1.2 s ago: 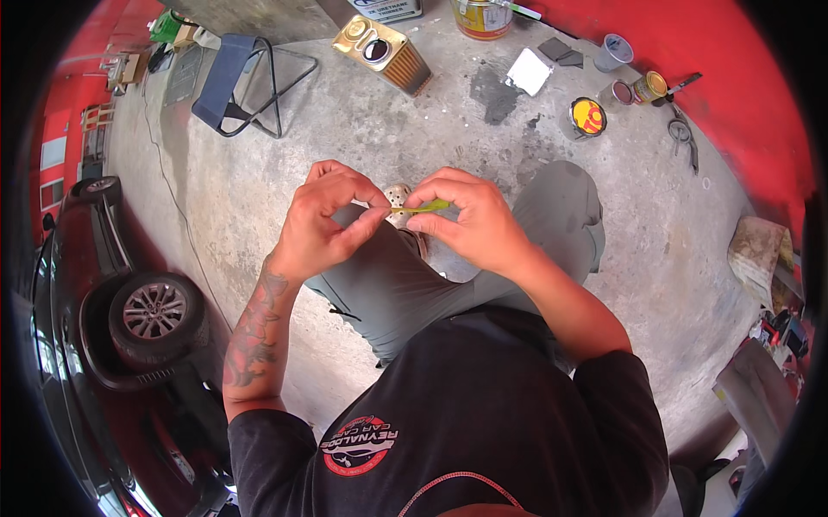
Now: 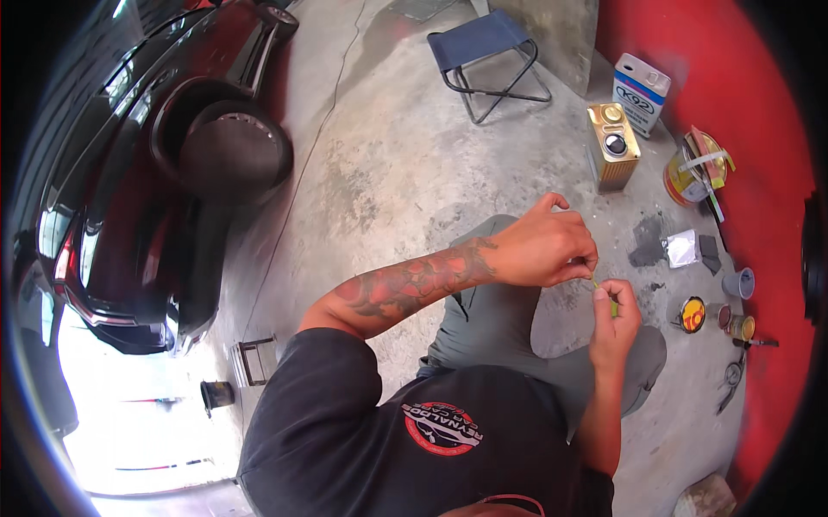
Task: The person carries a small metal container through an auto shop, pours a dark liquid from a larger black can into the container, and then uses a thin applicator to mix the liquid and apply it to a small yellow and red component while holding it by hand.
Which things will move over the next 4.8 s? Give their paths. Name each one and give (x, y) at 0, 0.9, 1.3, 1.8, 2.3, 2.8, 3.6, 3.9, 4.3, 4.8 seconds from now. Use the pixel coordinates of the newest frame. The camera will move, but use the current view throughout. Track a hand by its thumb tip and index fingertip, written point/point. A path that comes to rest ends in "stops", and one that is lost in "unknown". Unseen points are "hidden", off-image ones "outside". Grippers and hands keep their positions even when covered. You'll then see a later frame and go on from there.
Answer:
thin yellow-green applicator: (612, 306) (608, 303) (602, 307) (569, 276) (571, 283) (578, 282) (584, 285) (585, 289) (572, 286) (586, 296)
left hand: (580, 276)/(583, 264) (581, 287)/(580, 278) (574, 285)/(573, 279) (547, 263)/(567, 246) (553, 271)/(572, 269) (552, 267)/(562, 265) (555, 270)/(551, 270) (554, 246)/(567, 239) (561, 275)/(581, 274) (557, 276)/(569, 276)
right hand: (598, 289)/(599, 290) (590, 289)/(597, 283) (589, 291)/(593, 285) (580, 283)/(572, 286) (575, 284)/(565, 287) (567, 282)/(579, 268) (580, 282)/(583, 278) (579, 284)/(580, 283) (577, 284)/(567, 284) (572, 290)/(570, 288)

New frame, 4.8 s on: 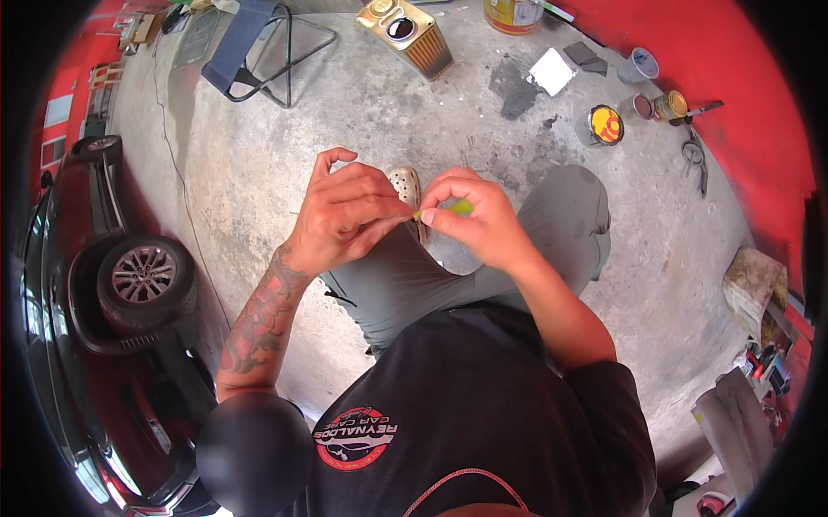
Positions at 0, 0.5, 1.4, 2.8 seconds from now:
left hand: (397, 214)/(404, 208) (388, 200)/(398, 185) (401, 210)/(402, 204) (393, 205)/(401, 198)
right hand: (426, 213)/(424, 212) (430, 207)/(432, 198) (424, 206)/(427, 198) (426, 202)/(428, 191)

